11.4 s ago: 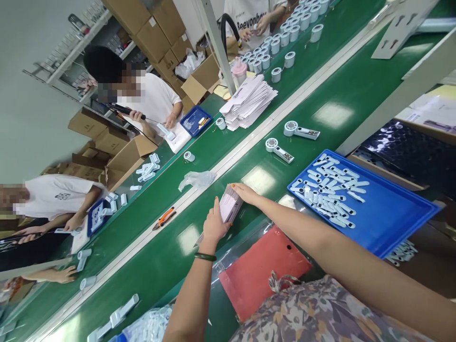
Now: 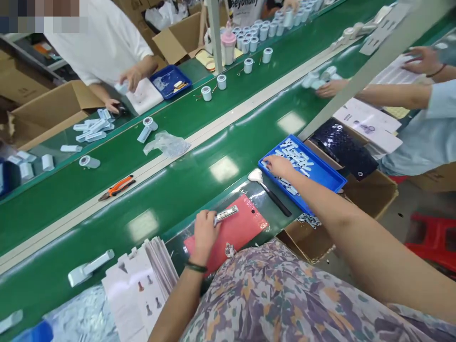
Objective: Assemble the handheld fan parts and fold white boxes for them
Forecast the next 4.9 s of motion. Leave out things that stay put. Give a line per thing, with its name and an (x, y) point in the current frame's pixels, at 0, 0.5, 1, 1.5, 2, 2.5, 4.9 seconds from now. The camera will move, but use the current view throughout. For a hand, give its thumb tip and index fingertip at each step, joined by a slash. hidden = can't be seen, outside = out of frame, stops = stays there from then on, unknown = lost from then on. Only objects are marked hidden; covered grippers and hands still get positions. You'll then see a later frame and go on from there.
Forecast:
pale blue handheld fan body: (224, 215) (230, 218) (231, 219) (230, 220) (227, 224) (229, 226) (195, 173)
pale blue handheld fan body: (90, 268) (90, 268) (90, 268) (90, 268) (90, 268) (90, 268) (215, 210)
small pale blue handle cover: hidden hidden hidden (250, 193) (234, 219) (234, 225) hidden
left hand: (216, 224)/(216, 217) (226, 227)/(224, 218) (225, 226)/(225, 221) (228, 229)/(225, 220) (229, 223)/(230, 220) (231, 229)/(232, 223) (210, 215)/(206, 208)
right hand: (267, 167)/(262, 162) (271, 172)/(267, 171) (269, 163)/(266, 161) (251, 193)/(246, 188) (234, 219)/(230, 220) (236, 226)/(228, 222) (240, 207)/(234, 204)

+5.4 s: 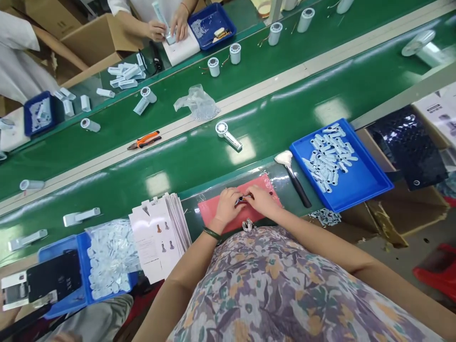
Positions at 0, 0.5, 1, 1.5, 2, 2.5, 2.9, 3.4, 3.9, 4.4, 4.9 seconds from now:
pale blue handheld fan body: (239, 200) (244, 201) (246, 204) (236, 203) (235, 203) (240, 200) (241, 199) (244, 205) (242, 200) (230, 145) (247, 137)
small pale blue handle cover: hidden hidden hidden hidden hidden hidden hidden hidden hidden (312, 145) (282, 172)
left hand: (243, 203)/(243, 196) (243, 204)/(244, 204) (244, 205)/(247, 201) (241, 212)/(240, 198) (239, 206)/(237, 197) (244, 203)/(243, 198) (241, 200)/(243, 199) (243, 206)/(244, 202) (240, 205)/(242, 202) (231, 140)/(236, 143) (144, 180)/(140, 171)
right hand: (245, 197)/(243, 197) (249, 201)/(245, 193) (250, 205)/(243, 198) (243, 204)/(239, 202) (246, 191)/(242, 188) (246, 200)/(237, 188) (247, 199)/(245, 199) (247, 204)/(241, 200) (245, 202)/(239, 198) (315, 143)/(314, 145) unknown

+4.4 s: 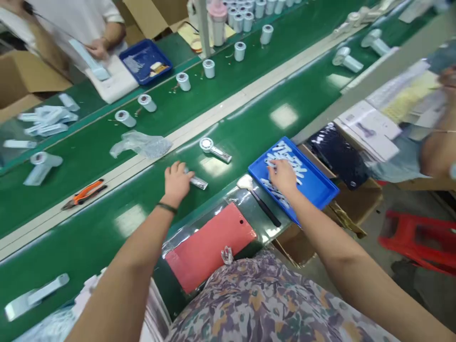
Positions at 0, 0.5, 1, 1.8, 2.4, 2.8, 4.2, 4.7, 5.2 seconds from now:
pale blue handheld fan body: (194, 180) (201, 172) stops
pale blue handheld fan body: (36, 296) (36, 296) (65, 266) (214, 241) (220, 241) (223, 240) (202, 163) stops
pale blue handheld fan body: outside outside outside outside outside outside outside (79, 299) (196, 238)
small pale blue handle cover: (271, 165) (252, 197) (233, 227) (218, 238) (223, 238) (225, 238) hidden hidden hidden
small pale blue handle cover: hidden hidden hidden hidden hidden hidden hidden (218, 234) (235, 225)
left hand: (193, 176)/(200, 177) (92, 249)/(85, 238) (69, 263)/(62, 261) (220, 245)/(217, 237) (219, 245)/(219, 237) (219, 247)/(223, 240) (62, 290)/(61, 271) unknown

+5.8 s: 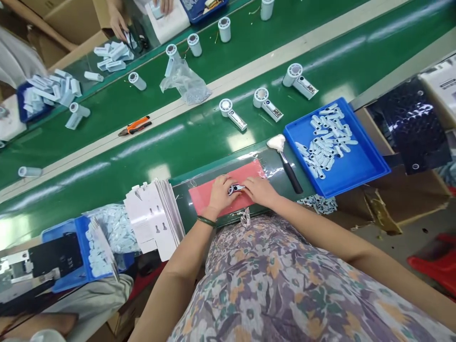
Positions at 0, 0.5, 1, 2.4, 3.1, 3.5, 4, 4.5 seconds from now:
pale blue handheld fan body: (234, 190) (237, 190) (240, 192) (229, 127) (246, 118) stops
single white printed folding box: hidden hidden hidden hidden (161, 219) (159, 234) (182, 245) (164, 228)
left hand: (239, 192)/(236, 184) (239, 190)/(240, 188) (240, 194)/(241, 190) (228, 131)/(235, 125) (175, 226)/(148, 221) (155, 233)/(134, 226) (172, 246)/(171, 221) (172, 241)/(156, 202)
right hand: (242, 189)/(241, 188) (243, 187)/(241, 189) (244, 192)/(239, 184) (268, 189)/(263, 186) (163, 191)/(162, 189) (157, 201)/(155, 199) (201, 229)/(197, 219) (173, 211)/(163, 195)

